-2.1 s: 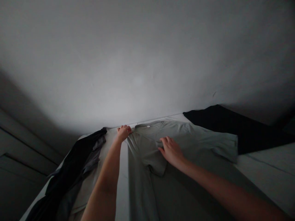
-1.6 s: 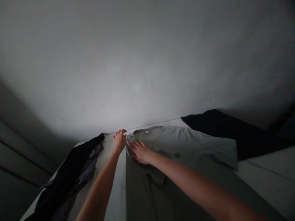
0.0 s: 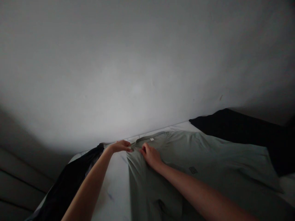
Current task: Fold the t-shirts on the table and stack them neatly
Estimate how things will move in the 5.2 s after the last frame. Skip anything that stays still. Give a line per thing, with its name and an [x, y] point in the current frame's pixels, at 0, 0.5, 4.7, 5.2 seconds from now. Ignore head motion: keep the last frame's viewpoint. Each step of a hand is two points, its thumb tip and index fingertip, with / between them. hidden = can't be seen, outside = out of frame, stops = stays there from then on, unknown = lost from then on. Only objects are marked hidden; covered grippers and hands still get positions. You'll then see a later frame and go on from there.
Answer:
gray-green t-shirt: [191, 184] [190, 186] outside [178, 197]
left hand: [133, 150]/[128, 151] [134, 147]/[131, 149] [164, 150]/[162, 144] [160, 154]/[156, 151]

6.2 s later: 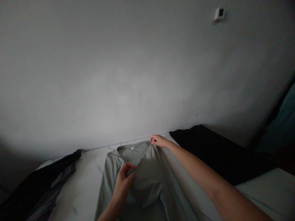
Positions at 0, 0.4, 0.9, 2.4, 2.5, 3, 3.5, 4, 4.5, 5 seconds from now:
gray-green t-shirt: [143, 190] [142, 190] [143, 191] [139, 184] [138, 186] [141, 188] [142, 191] [141, 198] outside outside
left hand: [134, 172]/[134, 169] [129, 177]/[132, 173] [150, 153]/[150, 150] [156, 140]/[153, 139] [155, 143]/[152, 142] [148, 153]/[145, 156] [146, 153]/[144, 153] [155, 163]/[152, 152] [161, 179]/[161, 165] outside
right hand: [152, 143]/[150, 143] [154, 144]/[153, 143] [163, 152]/[166, 154] [161, 155]/[157, 153] [160, 156]/[156, 151] [157, 153]/[155, 147] [156, 153]/[155, 144] [153, 152]/[151, 145] [166, 200]/[163, 176] unknown

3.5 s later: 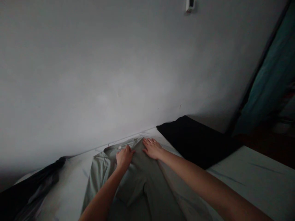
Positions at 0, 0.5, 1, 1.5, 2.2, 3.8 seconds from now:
gray-green t-shirt: [131, 187] [131, 193] outside outside outside outside
left hand: [133, 151]/[130, 151] [142, 159]/[139, 149] [145, 174]/[145, 161] outside unknown
right hand: [142, 149]/[142, 141] [139, 148]/[138, 141] [148, 193]/[147, 170] outside outside unknown

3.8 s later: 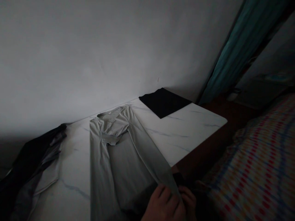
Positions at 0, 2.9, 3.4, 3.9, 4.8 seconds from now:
gray-green t-shirt: [125, 163] hidden [121, 140] stops

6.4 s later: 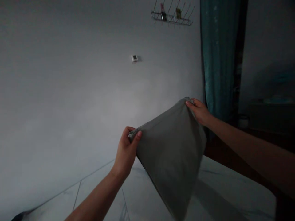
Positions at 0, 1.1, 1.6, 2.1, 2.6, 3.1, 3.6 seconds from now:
gray-green t-shirt: [171, 153] [165, 162] [166, 158] [164, 154] [163, 155] [164, 158] [164, 158]
left hand: [141, 131]/[136, 136] [138, 146]/[134, 145] [146, 158]/[143, 159] [161, 175]/[158, 177] [157, 184]/[156, 185] [164, 161]/[155, 155] [151, 147]/[147, 144]
right hand: [185, 102]/[185, 104] [160, 132]/[161, 133] [172, 139]/[175, 138] [185, 148]/[188, 147] [189, 149]/[190, 149] [169, 155]/[165, 150] [156, 144]/[154, 139]

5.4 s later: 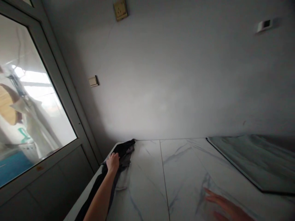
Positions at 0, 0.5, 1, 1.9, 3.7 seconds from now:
black t-shirt: [104, 175] [128, 180] [132, 183] [157, 144] [171, 174]
left hand: [119, 157]/[121, 158] [162, 197]/[163, 200] [161, 188]/[149, 169] [177, 83]/[173, 90] [144, 144]/[144, 144]

